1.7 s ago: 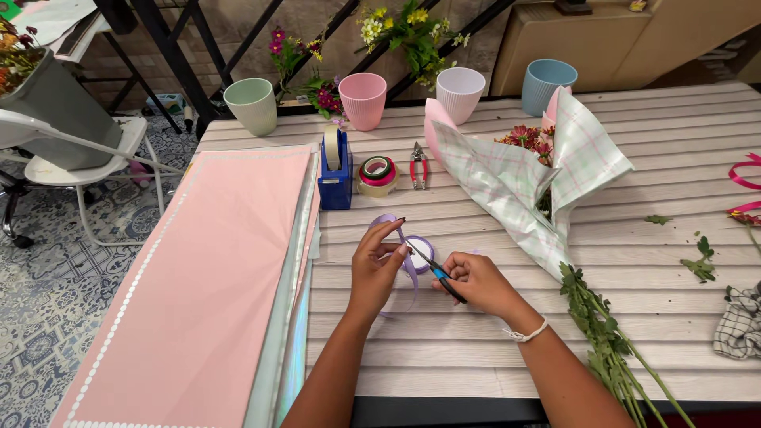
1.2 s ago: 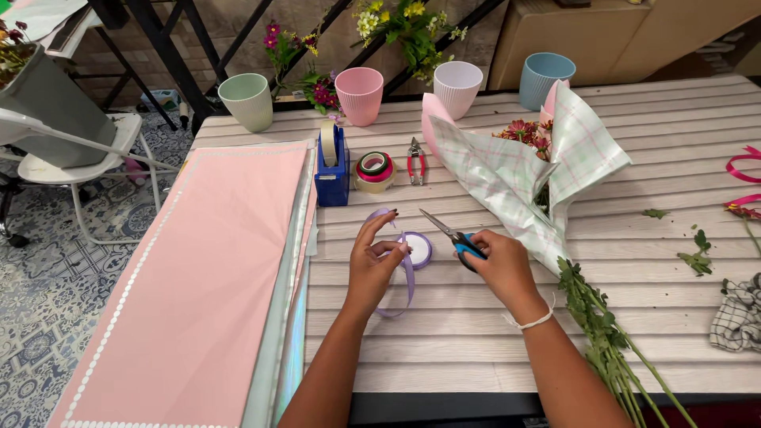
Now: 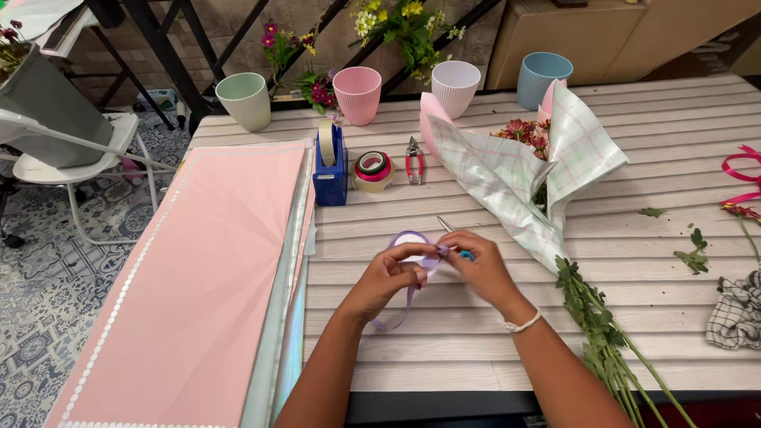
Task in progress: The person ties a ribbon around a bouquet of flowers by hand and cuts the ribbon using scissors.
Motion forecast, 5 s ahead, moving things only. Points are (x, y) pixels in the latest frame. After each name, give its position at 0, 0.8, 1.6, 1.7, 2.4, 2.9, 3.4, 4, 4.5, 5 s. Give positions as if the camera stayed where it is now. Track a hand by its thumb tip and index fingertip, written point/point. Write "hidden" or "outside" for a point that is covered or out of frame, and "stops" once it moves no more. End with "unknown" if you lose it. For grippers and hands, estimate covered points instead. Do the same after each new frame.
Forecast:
cut purple ribbon strip: (411, 285) (423, 271) (422, 270) (423, 271) (443, 255) (451, 251) (458, 255) (464, 248) stops
cut purple ribbon strip: (438, 252) (429, 273) (427, 273) (427, 274) (446, 253) (456, 251) (463, 253) (469, 247) (472, 241) (472, 241)
left hand: (426, 276)/(434, 246) (414, 252)/(401, 220) (422, 251)/(398, 222) (425, 254)/(401, 222) (442, 266)/(438, 253) (436, 266)/(441, 255) (434, 270)/(440, 259) (433, 277)/(432, 269) (425, 272)/(428, 272) (417, 280)/(427, 266)
right hand: (440, 252)/(436, 250) (418, 275)/(426, 265) (420, 266)/(430, 256) (429, 254)/(433, 247) (449, 237)/(448, 238) (467, 227)/(466, 227) (493, 213)/(492, 215) (504, 212)/(505, 214) (507, 209)/(508, 213) (511, 209)/(511, 213)

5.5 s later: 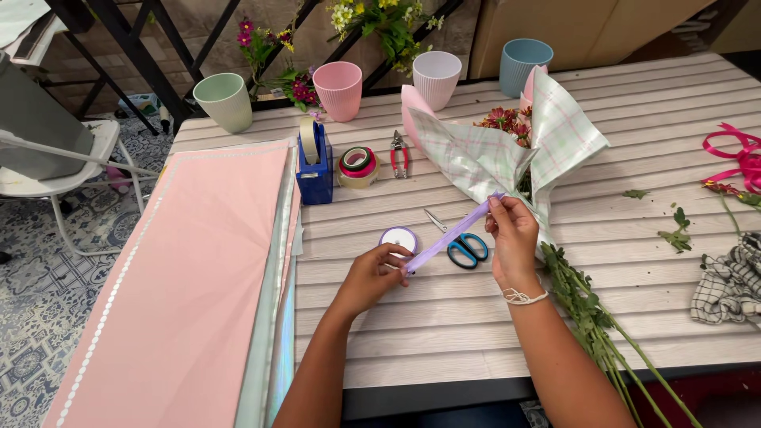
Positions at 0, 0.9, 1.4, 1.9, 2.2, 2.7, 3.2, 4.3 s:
cut purple ribbon strip: (451, 235) (449, 231) (418, 234) (428, 242) (440, 238) (428, 250) (416, 259) (410, 261)
cut purple ribbon strip: (454, 233) (465, 233) (504, 251) stops
left hand: (401, 275)/(408, 256) (393, 270)/(396, 245) (389, 256)/(387, 229) (402, 270)/(403, 243) (403, 273)/(405, 247) (404, 273)/(404, 246) (403, 271)/(400, 244) (405, 267)/(398, 242)
right hand: (491, 198)/(493, 201) (512, 193)/(514, 189) (441, 246)/(430, 247) (448, 218)/(440, 218) (470, 205)/(470, 209) (447, 224)/(446, 223) (425, 241)/(428, 250) (422, 256)/(415, 252)

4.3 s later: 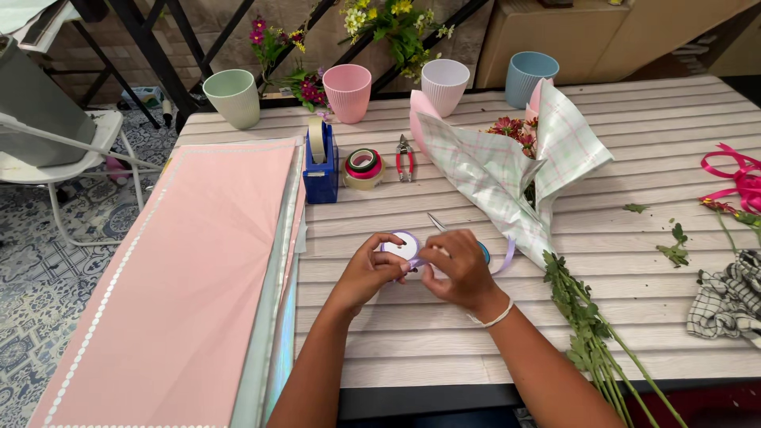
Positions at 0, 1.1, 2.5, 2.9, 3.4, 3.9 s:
cut purple ribbon strip: (415, 264) (414, 274) (418, 248) (418, 250) (413, 247) (411, 248)
left hand: (409, 269)/(403, 244) (407, 282)/(410, 253) (418, 257)/(415, 250) stops
right hand: (427, 260)/(420, 256) (414, 276)/(414, 268) (425, 250)/(425, 253) (423, 253)/(424, 255) (420, 254)/(417, 254) (418, 260)/(417, 254)

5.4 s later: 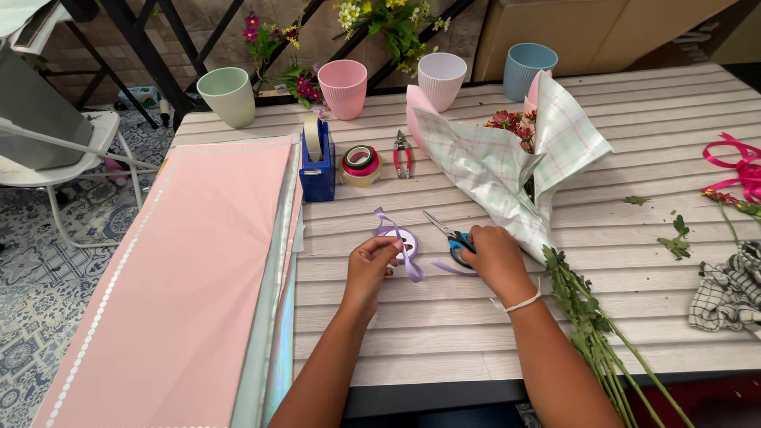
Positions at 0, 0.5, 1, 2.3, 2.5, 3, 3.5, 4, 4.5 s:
blue and black scissors: (454, 239) (435, 241) (430, 259) (421, 257) (426, 256) (440, 231) (444, 229) (455, 224) (454, 223)
cut purple ribbon strip: (402, 247) (384, 235) (384, 236) (384, 236) (383, 239) (414, 255) (415, 257) (419, 266) (419, 268)
left hand: (402, 243)/(400, 240) (386, 236)/(383, 231) (382, 235)/(381, 230) (384, 238)/(385, 232) (381, 236)/(383, 232) (412, 262)/(414, 257) (418, 262)/(417, 257) (419, 251)/(434, 263) (423, 259)/(430, 263)
right hand: (464, 250)/(472, 246) (448, 256)/(449, 248) (425, 280)/(440, 276) (419, 280)/(435, 276) (420, 276)/(433, 275) (415, 255)/(424, 245) (416, 256)/(427, 244) (422, 247)/(432, 236) (421, 249)/(431, 236)

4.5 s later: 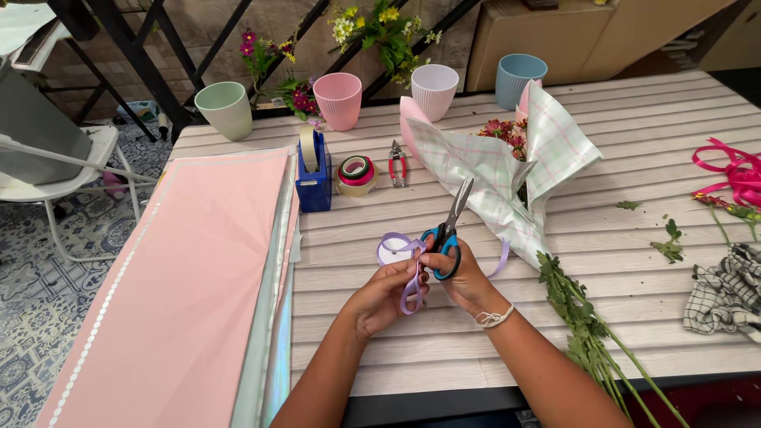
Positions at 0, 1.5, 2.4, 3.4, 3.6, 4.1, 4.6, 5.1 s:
blue and black scissors: (448, 231) (399, 277) (402, 278) stops
cut purple ribbon strip: (415, 276) (374, 244) stops
left hand: (419, 267)/(426, 271) (373, 245)/(379, 247) (374, 245)/(379, 247) (374, 244)/(379, 245) (376, 245)/(381, 246) (380, 247)/(384, 249) stops
right hand: (416, 257)/(426, 244) (402, 290)/(419, 292) (401, 293)/(420, 300) (402, 289)/(420, 298) (395, 292)/(417, 298) (394, 290)/(417, 295) stops

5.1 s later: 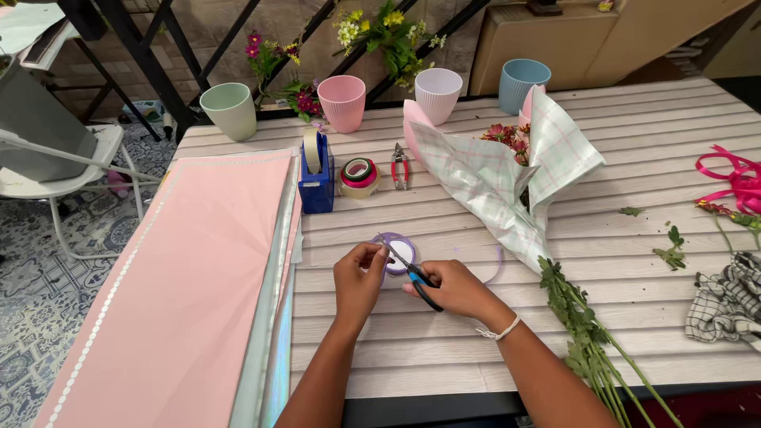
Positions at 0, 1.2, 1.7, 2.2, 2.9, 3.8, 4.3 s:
blue and black scissors: (414, 273) (459, 245) (459, 246) (455, 242) stops
cut purple ribbon strip: (383, 247) (389, 260) (417, 315) stops
left hand: (387, 249)/(391, 252) (382, 247)/(393, 242) (416, 263)/(421, 260) (388, 266)/(391, 263) (407, 257)/(407, 247) (391, 251)/(397, 240) (403, 252)/(413, 242)
right hand: (404, 290)/(426, 295) (465, 257)/(476, 250) (464, 257)/(474, 248) (449, 248)/(450, 241) (425, 258)/(424, 253) (439, 257)/(445, 239) (409, 266)/(420, 252)

